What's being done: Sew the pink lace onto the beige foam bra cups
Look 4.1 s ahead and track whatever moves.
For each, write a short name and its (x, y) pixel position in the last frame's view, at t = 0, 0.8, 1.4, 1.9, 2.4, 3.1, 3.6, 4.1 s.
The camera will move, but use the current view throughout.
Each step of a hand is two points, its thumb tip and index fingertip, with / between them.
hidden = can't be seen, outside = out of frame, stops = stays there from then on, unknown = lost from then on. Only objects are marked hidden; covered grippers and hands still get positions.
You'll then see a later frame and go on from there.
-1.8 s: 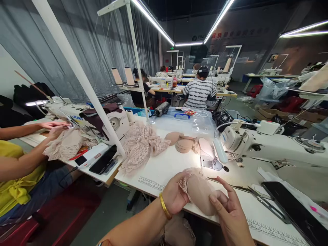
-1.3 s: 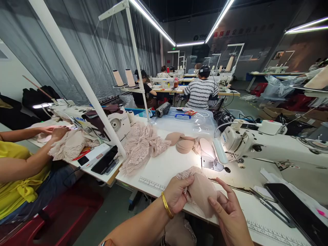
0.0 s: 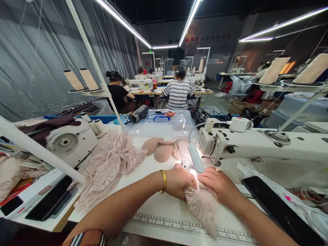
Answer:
lace-covered bra cup: (202, 202) (202, 194) (200, 191) (198, 186) (200, 183) (201, 177) (197, 179) (195, 178)
left hand: (189, 200)/(187, 196) (190, 193)/(187, 193) (185, 181)/(185, 186) (182, 176)/(184, 181) (188, 174)/(186, 179) (194, 174)/(193, 179) (191, 184)/(193, 179) (189, 197)/(190, 184)
right hand: (204, 181)/(196, 181) (208, 177)/(199, 180) (207, 184)/(199, 189) (206, 188)/(204, 196) (214, 182)/(206, 182) (215, 174)/(207, 173) (203, 185)/(196, 177) (209, 184)/(200, 183)

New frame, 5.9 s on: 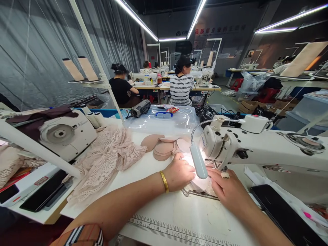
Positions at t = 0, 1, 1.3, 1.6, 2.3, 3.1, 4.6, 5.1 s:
lace-covered bra cup: (201, 179) (201, 181) (199, 177) (196, 175) (182, 149) (172, 165) (177, 176) (169, 198)
right hand: (215, 179)/(203, 172) (214, 182)/(206, 182) (212, 188)/(206, 194) (210, 184)/(206, 189) (207, 181)/(205, 185) (209, 179)/(209, 187) (189, 188)/(179, 180) unknown

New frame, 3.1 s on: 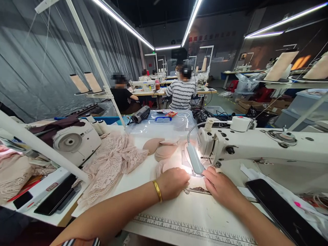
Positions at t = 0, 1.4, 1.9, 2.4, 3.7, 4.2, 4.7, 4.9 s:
lace-covered bra cup: (173, 166) (176, 177) (168, 200) (157, 234) outside (141, 240) outside outside
pink lace piece: (136, 158) (136, 158) (136, 158) (152, 189) stops
black thread snips: hidden (242, 212) hidden hidden (183, 209) (188, 212) (189, 218) (189, 218)
left hand: (186, 186)/(183, 187) (166, 209)/(167, 206) (117, 234)/(120, 223) (165, 218)/(164, 211) (181, 228)/(190, 208) (170, 220)/(177, 207) (177, 231)/(180, 196) (176, 234)/(179, 192)
right hand: (207, 178)/(208, 185) (190, 186)/(179, 179) unknown

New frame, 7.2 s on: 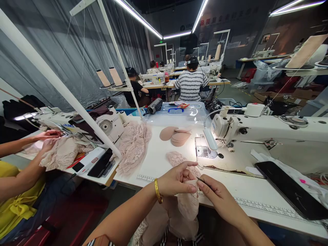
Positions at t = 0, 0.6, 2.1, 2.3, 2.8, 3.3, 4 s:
lace-covered bra cup: (188, 198) (149, 151) stops
pink lace piece: (176, 159) (176, 159) (186, 169) (189, 171) (196, 169) (196, 166) (196, 160)
beige foam bra cup: (180, 138) (180, 138) (180, 138) (179, 137) (186, 142) (192, 169) (195, 160)
black thread snips: (204, 182) (225, 169) (237, 158) stops
left hand: (199, 193)/(198, 165) (170, 159)/(172, 148) (178, 151)/(177, 152) (181, 134)/(182, 130) (179, 146)/(186, 145) (196, 181)/(200, 180) (186, 161)/(187, 159)
right hand: (197, 180)/(204, 193) (228, 174)/(227, 169) (203, 165)/(204, 172) (204, 157)/(205, 165) (207, 157)/(205, 163) (209, 157)/(207, 166) (210, 164)/(206, 166)

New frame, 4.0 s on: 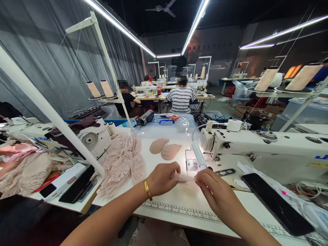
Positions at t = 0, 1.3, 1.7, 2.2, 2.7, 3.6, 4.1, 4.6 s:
pink lace piece: (186, 178) (186, 162) (188, 161) (189, 161) (187, 159) (179, 191) (184, 193) (191, 193)
beige foam bra cup: (184, 178) hidden hidden hidden hidden (181, 210) (185, 204) (192, 211)
left hand: (177, 178)/(177, 176) (194, 177)/(189, 177) (197, 172)/(193, 172) (197, 169)/(195, 169) (193, 165)/(193, 164) (187, 210)/(192, 193) (181, 181)/(186, 179) (190, 191)/(193, 194)
right hand: (200, 181)/(196, 184) (206, 176)/(196, 176) (206, 174)/(200, 176) (207, 173)/(205, 179) (206, 172)/(203, 177) (193, 191)/(186, 180) (195, 197)/(200, 179) (207, 188)/(208, 177)

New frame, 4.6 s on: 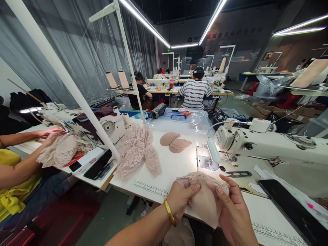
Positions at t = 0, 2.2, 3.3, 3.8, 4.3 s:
pink lace piece: (204, 187) (217, 192) (219, 189) (211, 179) (209, 178)
right hand: (220, 185)/(220, 174) (219, 172)/(212, 176) (225, 170)/(216, 173) (224, 173)/(218, 178) (226, 175)/(223, 181)

